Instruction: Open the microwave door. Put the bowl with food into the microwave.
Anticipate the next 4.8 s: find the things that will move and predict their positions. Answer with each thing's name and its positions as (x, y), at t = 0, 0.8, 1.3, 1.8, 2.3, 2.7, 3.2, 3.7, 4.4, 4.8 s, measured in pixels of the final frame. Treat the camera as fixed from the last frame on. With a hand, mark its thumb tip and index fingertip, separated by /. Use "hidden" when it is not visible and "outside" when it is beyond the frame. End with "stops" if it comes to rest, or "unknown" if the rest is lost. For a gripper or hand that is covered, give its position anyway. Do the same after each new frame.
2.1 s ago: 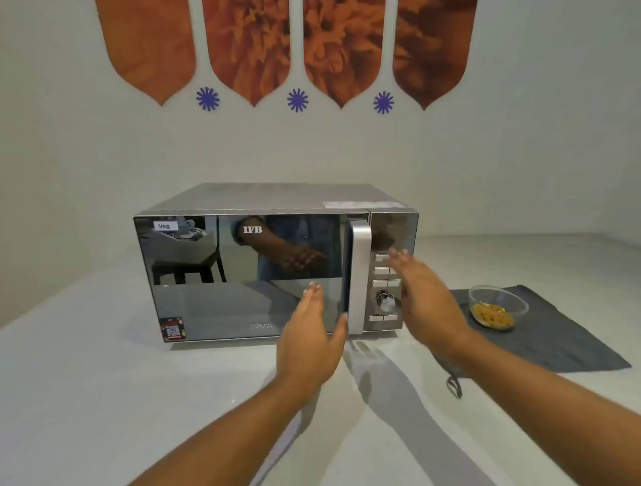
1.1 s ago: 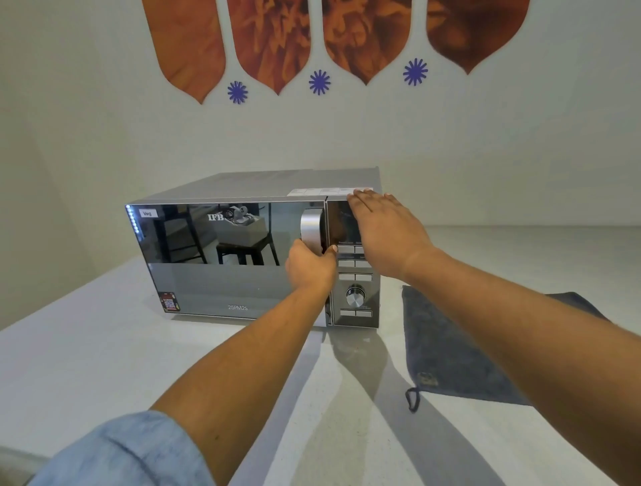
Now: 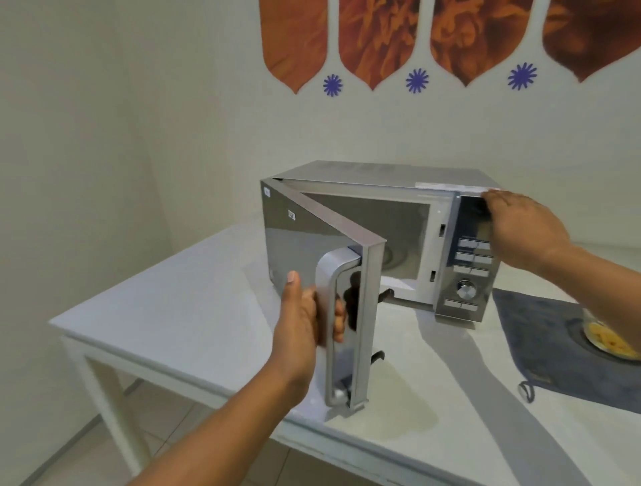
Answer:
mirrored microwave door: (312, 276) (241, 271) (204, 285) stops
glass bowl with yellow food: (611, 335) (611, 335) (611, 335) (611, 335) (611, 335) (619, 333) (573, 345) (442, 334) (381, 247) (369, 241)
left hand: (296, 272)/(343, 308) (165, 332)/(122, 294) (436, 379)/(418, 334) (449, 382)/(418, 345) (453, 381)/(420, 347) (452, 380)/(419, 347) (462, 378)/(428, 341) (466, 368)/(426, 302) (396, 265)/(366, 228) (383, 254)/(354, 228)
right hand: (502, 227)/(492, 194) (473, 238)/(476, 209) (461, 383)/(466, 345) (499, 365)/(495, 347) outside (635, 345)/(637, 335) (597, 372)/(610, 371) (467, 358)/(470, 344) (405, 228)/(389, 233) (392, 220)/(374, 228)

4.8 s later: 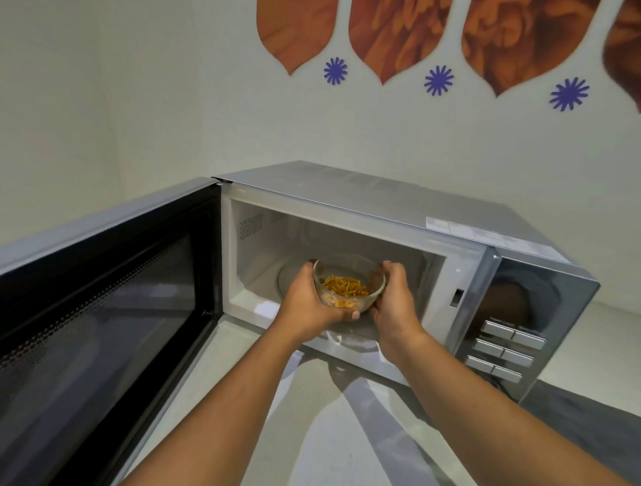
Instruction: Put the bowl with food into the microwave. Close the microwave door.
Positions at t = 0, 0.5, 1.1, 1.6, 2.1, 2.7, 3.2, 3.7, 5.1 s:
mirrored microwave door: (105, 326) (105, 326) (105, 326) (105, 326) (105, 326) (105, 326) (105, 326) (105, 326) (314, 287)
glass bowl with yellow food: (348, 284) (345, 271) (339, 272) (337, 272) (336, 272) (343, 280) (343, 280) (343, 280) hidden
left hand: (364, 313)/(328, 264) (351, 293)/(332, 256) (342, 283)/(314, 251) (346, 283)/(319, 254) (355, 283)/(324, 249) (361, 285)/(349, 272) (339, 425)/(321, 388) outside (364, 297)/(380, 239)
right hand: (383, 264)/(356, 269) (380, 248)/(362, 252) (375, 251)/(365, 252) (374, 249)/(361, 253) (372, 246)/(375, 255) (359, 266)/(350, 271) (379, 408)/(363, 406) outside (537, 258)/(527, 266)

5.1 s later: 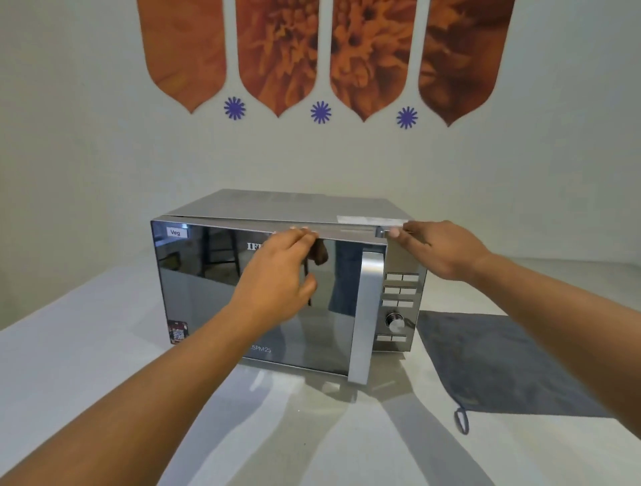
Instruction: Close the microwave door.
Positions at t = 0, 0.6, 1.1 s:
left hand: (312, 273)/(314, 235) (317, 263)/(318, 225) (326, 267)/(319, 222)
right hand: (395, 225)/(399, 233) (374, 266)/(406, 236) (376, 260)/(408, 227)

